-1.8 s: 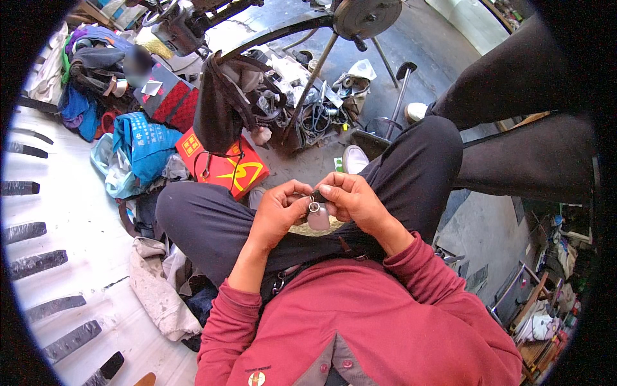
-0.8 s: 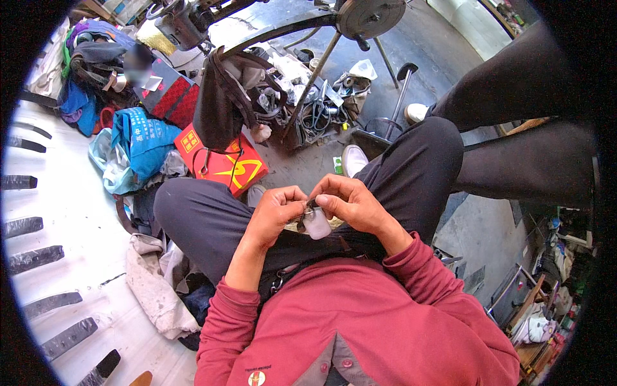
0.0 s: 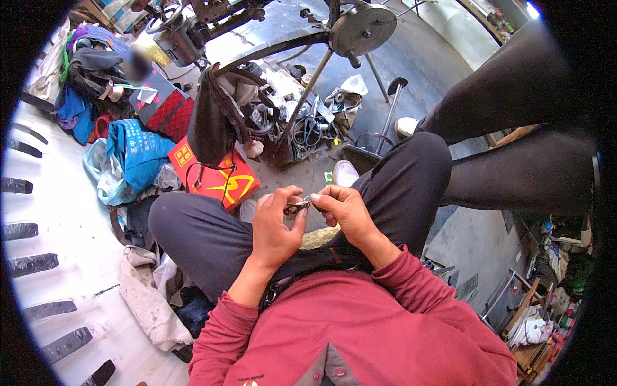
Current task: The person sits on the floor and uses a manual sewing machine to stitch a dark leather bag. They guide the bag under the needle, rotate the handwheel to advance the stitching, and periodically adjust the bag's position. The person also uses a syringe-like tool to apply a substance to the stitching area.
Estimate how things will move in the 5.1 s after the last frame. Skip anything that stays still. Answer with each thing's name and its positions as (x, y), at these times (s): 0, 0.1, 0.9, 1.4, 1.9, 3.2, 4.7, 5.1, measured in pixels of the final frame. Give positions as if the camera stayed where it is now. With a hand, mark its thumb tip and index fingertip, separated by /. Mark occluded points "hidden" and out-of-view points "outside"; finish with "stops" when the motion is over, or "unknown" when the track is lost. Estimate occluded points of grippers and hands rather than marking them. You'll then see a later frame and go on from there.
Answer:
bunch of keys with fob and tag: (300, 207) (302, 203) (301, 202) (306, 205) (306, 212) (348, 156) hidden hidden
left hand: (301, 213)/(295, 191) (298, 211)/(295, 194) (296, 211)/(289, 206) (294, 208)/(292, 200) (300, 210)/(305, 207) (297, 201)/(300, 189) (285, 198)/(288, 189) (216, 149)/(226, 141)
right hand: (313, 197)/(316, 205) (314, 196)/(318, 206) (313, 200)/(310, 206) (318, 196)/(313, 205) (313, 201)/(310, 212) (378, 147)/(379, 143) (341, 151)/(339, 137) (341, 156)/(342, 143)

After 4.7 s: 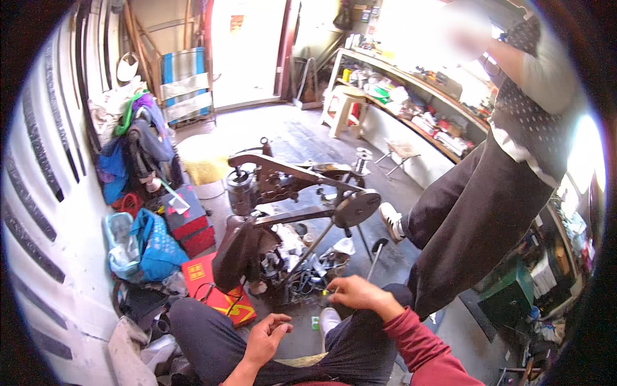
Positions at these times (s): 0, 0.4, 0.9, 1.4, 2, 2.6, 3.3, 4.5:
left hand: (286, 326)/(289, 321) (245, 281)/(251, 276) (226, 251)/(229, 248) (232, 262)/(234, 257) (230, 268)/(230, 263) (245, 269)/(240, 259) (235, 266)/(230, 261) (242, 262)/(234, 265)
right hand: (330, 298)/(330, 288) (330, 302)/(331, 293) (298, 280)/(298, 261) (245, 258)/(254, 243) (241, 254)/(245, 249) stops

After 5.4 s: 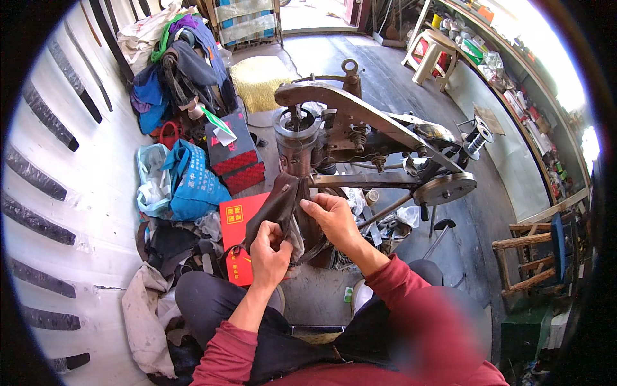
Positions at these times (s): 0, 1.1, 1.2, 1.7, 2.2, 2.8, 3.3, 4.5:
dark leather bag: (280, 214) (281, 215) (282, 214) (280, 213) (280, 212) (280, 211) (278, 212) (287, 201)
right hand: (304, 203)/(304, 212) (296, 201)/(295, 206) (296, 203)/(299, 207) (297, 205)/(301, 206) (297, 214)/(305, 206) (296, 217)/(305, 208) (300, 207)/(306, 211) (288, 214)/(295, 212)

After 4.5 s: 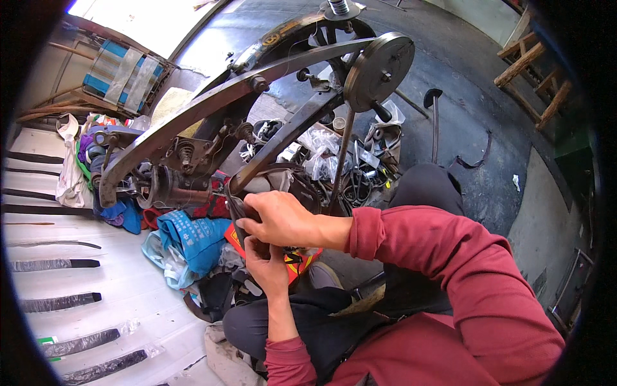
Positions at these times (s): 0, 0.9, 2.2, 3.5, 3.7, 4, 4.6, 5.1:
dark leather bag: (241, 212) (247, 223) (244, 223) (238, 225) (239, 226) (236, 224) (236, 228) (238, 233)
left hand: (277, 235)/(268, 239) (279, 239)/(271, 238) (284, 233)/(277, 238) (244, 222)/(255, 200) (247, 216)/(256, 209) (246, 215)/(251, 208) (245, 216)/(243, 206) (231, 226)/(242, 211)
right hand: (247, 224)/(255, 215) (254, 205)/(260, 208) (258, 212)/(263, 211) (257, 214)/(252, 213) (260, 212)/(258, 212) (258, 214)/(255, 213) (256, 215)/(256, 203) (241, 252)/(229, 213)

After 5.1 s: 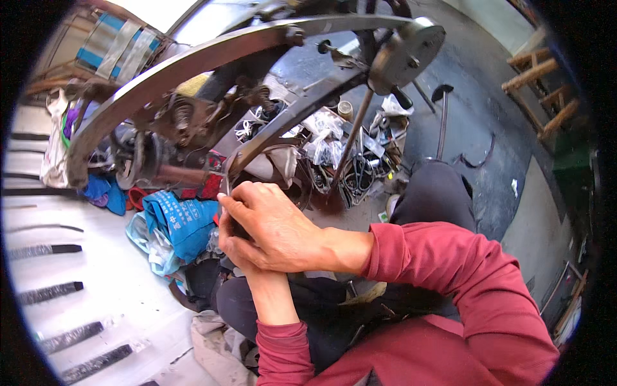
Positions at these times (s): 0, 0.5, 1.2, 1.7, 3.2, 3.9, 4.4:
dark leather bag: (234, 220) (239, 206) (231, 212) (232, 211) (234, 211) (230, 215) (229, 214)
left hand: (226, 211)/(239, 194) (227, 207)/(238, 189) (239, 202)/(246, 188) stops
right hand: (237, 242)/(225, 197) (246, 190)/(245, 190) (256, 186)/(255, 193) (259, 191)/(259, 197) (261, 201)/(258, 203) (258, 187)/(253, 187) (256, 199)/(255, 196)

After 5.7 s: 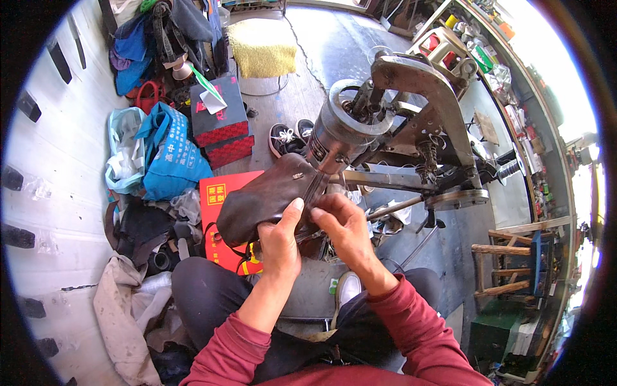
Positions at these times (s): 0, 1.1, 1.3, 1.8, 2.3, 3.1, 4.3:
left hand: (299, 202)/(292, 186) (300, 196)/(289, 178) (299, 198)/(286, 178) (296, 198)/(284, 178) (295, 196)/(284, 178) (291, 197)/(284, 182) (289, 193)/(283, 178)
right hand: (315, 212)/(314, 208) (338, 183)/(356, 181) (342, 177)/(352, 182) (346, 184)/(351, 178) (428, 220)/(436, 219) (472, 205)/(473, 206) (472, 203)/(471, 207)

